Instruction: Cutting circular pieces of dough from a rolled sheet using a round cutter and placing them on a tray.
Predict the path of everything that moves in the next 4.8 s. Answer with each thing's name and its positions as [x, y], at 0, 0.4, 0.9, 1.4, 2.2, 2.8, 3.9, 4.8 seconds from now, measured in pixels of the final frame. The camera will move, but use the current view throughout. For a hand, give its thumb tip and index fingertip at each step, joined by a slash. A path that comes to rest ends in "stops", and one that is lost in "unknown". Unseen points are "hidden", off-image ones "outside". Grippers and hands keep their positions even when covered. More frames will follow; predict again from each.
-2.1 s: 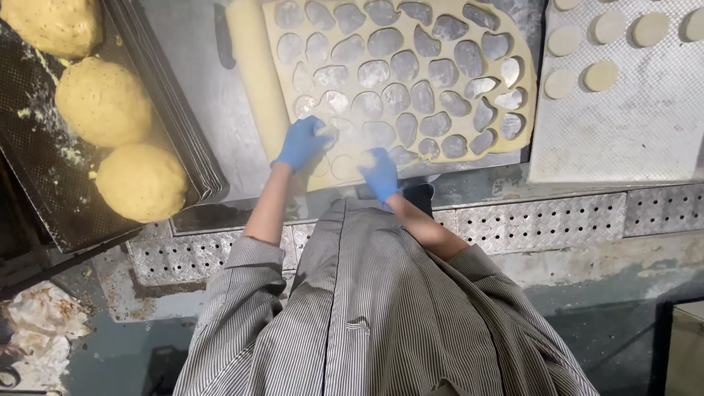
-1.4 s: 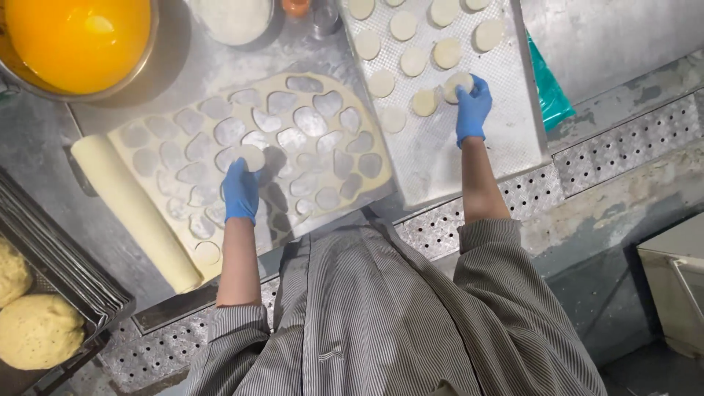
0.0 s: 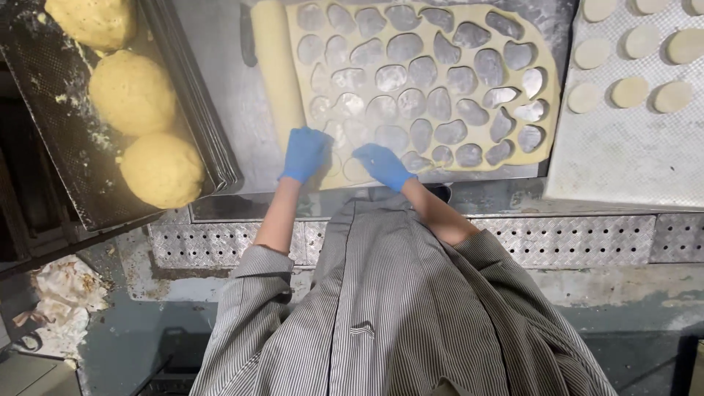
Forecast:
rolled dough sheet: [279, 82] [279, 82] [279, 82] [279, 82] [279, 82] [279, 82] [280, 115] [273, 83]
dough scrap with holes: [424, 90] [424, 90] [424, 90] [424, 90] [424, 90] [424, 90] [413, 80] [435, 90]
round dough disc: [355, 169] [354, 175] [358, 163] [575, 131] [612, 142] [590, 122] stops
round dough disc: hidden [331, 167] [333, 157] [382, 123] [569, 147] [551, 132] stops
left hand: [325, 148]/[326, 146] [324, 146]/[321, 147] [338, 158]/[332, 157] [378, 120]/[376, 113] [546, 138]/[553, 130] [310, 109]/[299, 91] [299, 70]/[296, 58] [302, 166]/[311, 139]
right hand: [364, 156]/[359, 150] [351, 177]/[351, 165] [358, 167]/[356, 163] [566, 133]/[581, 123] [597, 144]/[612, 134] [411, 112]/[414, 88] [349, 87]/[353, 93] [313, 185]/[308, 146]

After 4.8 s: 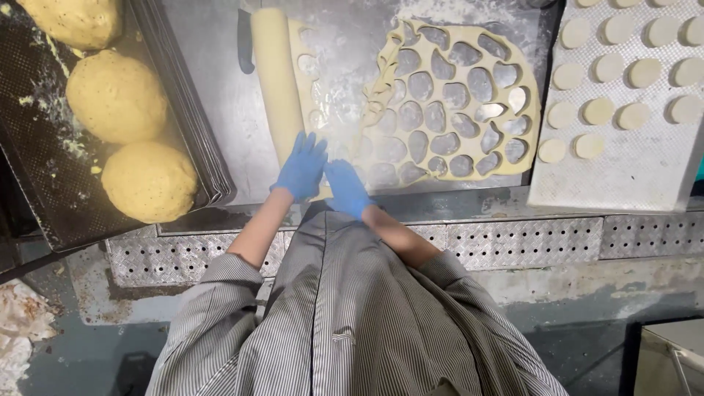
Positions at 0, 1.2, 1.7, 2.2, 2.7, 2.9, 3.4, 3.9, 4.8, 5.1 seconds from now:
rolled dough sheet: [282, 99] [278, 100] [271, 90] [271, 90] [271, 90] [271, 90] [271, 90] [271, 90] [265, 88] [260, 83]
dough scrap with holes: [449, 108] [458, 96] [438, 71] [427, 51] outside outside outside outside stops
left hand: [314, 182]/[322, 154] [341, 156]/[333, 133] [371, 113]/[357, 82] [422, 90]/[402, 47] outside outside outside [324, 64]/[320, 51] [289, 116]/[252, 99] [282, 113]/[246, 97]
right hand: [326, 200]/[323, 162] [449, 115]/[460, 104] [489, 77]/[495, 59] outside outside outside outside [465, 39]/[464, 33] [403, 43]/[432, 20] [326, 134]/[329, 96]

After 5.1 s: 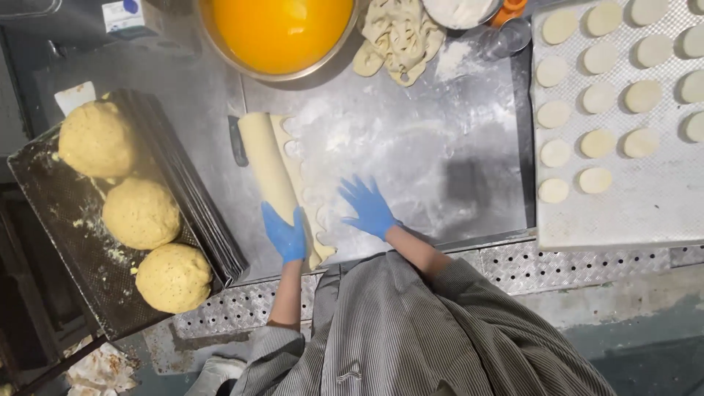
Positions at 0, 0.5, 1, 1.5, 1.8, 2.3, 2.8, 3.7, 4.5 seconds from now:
rolled dough sheet: [276, 185] [280, 198] [279, 196] [287, 189] [295, 200] [269, 203] [381, 141] [421, 147] [419, 145]
left hand: [299, 211]/[266, 205] [301, 221]/[267, 217] [303, 221]/[268, 216] [307, 199]/[266, 188] [295, 157]/[246, 147] [263, 167]/[233, 156] [355, 113]/[357, 89] [381, 80]/[380, 94] [378, 129]/[361, 101]
right hand: [342, 222]/[339, 187] [459, 52]/[460, 37] [468, 144]/[472, 133] [375, 183]/[387, 155] [315, 225]/[330, 193] [277, 259]/[287, 238] [423, 238]/[438, 220] [441, 186]/[457, 162] [378, 220]/[378, 190]

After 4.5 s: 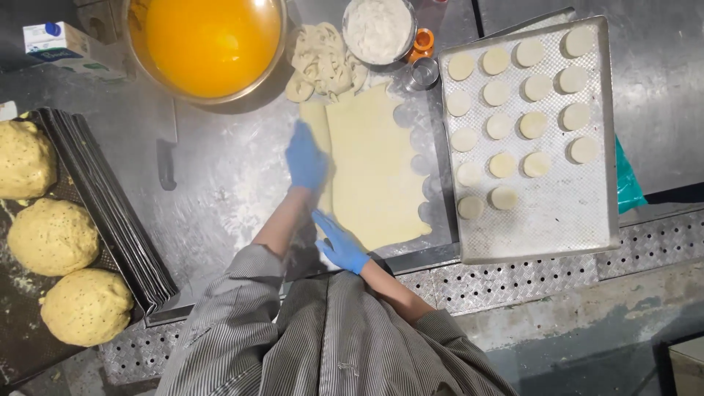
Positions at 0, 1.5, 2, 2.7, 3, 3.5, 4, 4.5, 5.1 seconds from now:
rolled dough sheet: [363, 167] [356, 194] [330, 205] [340, 185] [353, 177] stops
left hand: [322, 151]/[304, 125] [300, 185]/[268, 171] [271, 180]/[250, 156] [274, 180]/[265, 176] [283, 153]/[258, 139] [297, 198]/[270, 181] [296, 205]/[282, 184] [291, 207]/[275, 188] [289, 209]/[274, 189]
right hand: [320, 241]/[321, 211] [328, 200]/[332, 171] [322, 234]/[327, 208] [344, 217]/[350, 189] [402, 161]/[415, 137] [405, 50]/[403, 43] [396, 32]/[391, 30] [390, 129]/[387, 122] [311, 146]/[315, 114]

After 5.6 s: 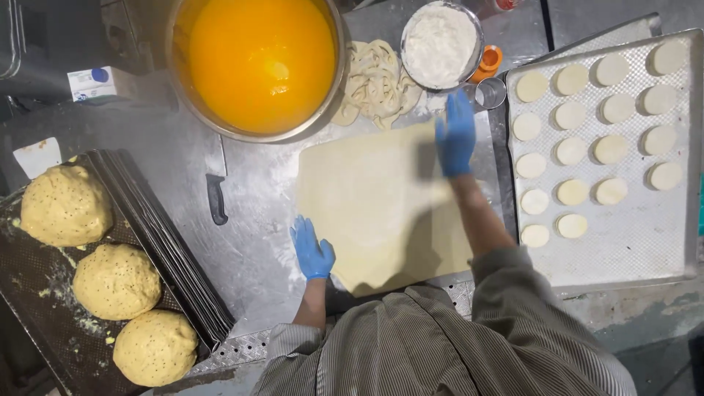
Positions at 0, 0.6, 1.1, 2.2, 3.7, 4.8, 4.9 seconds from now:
round metal cutter: [487, 95] [487, 95] [487, 95] [487, 95] [487, 95] [434, 136] [435, 135]
left hand: [323, 239]/[307, 218] [320, 240]/[303, 221] [318, 239]/[299, 219] [327, 235]/[311, 214] [346, 211]/[333, 194] [455, 144]/[440, 121] [455, 144]/[438, 119]
right hand: [438, 119]/[451, 96] [450, 161]/[450, 157] [384, 219]/[402, 193] [392, 220]/[402, 186] [466, 152]/[487, 127] [463, 141]/[454, 120] [462, 143]/[457, 125]

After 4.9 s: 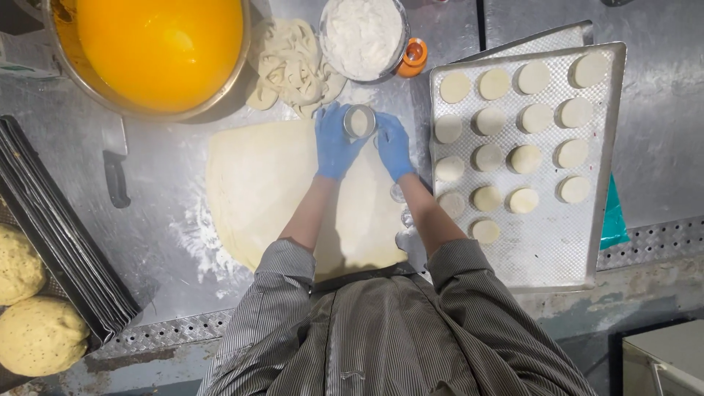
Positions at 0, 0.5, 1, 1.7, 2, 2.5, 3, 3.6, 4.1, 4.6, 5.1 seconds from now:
round metal cutter: [359, 122] [356, 116] [359, 124] [357, 146] [352, 143] [365, 158] [373, 175] [372, 188] [358, 188] [385, 218] [382, 224]
left hand: [370, 133]/[348, 106] [376, 127]/[376, 105] [392, 136]/[385, 125] [355, 161]/[340, 131] [357, 149]/[338, 119] [392, 173]/[377, 168] [354, 180]/[341, 154] [391, 211]/[389, 175] [382, 197]/[374, 183] [376, 227]/[373, 203] [391, 197]/[381, 175]
right hand: [383, 130]/[376, 112] [351, 114]/[353, 93] [340, 123]/[345, 92] [348, 162]/[372, 124] [370, 140]/[366, 117] [328, 145]/[338, 111] [367, 173]/[393, 157] [352, 191]/[355, 174] [341, 184]/[354, 166] [375, 230]/[404, 201] [403, 219]/[381, 186]

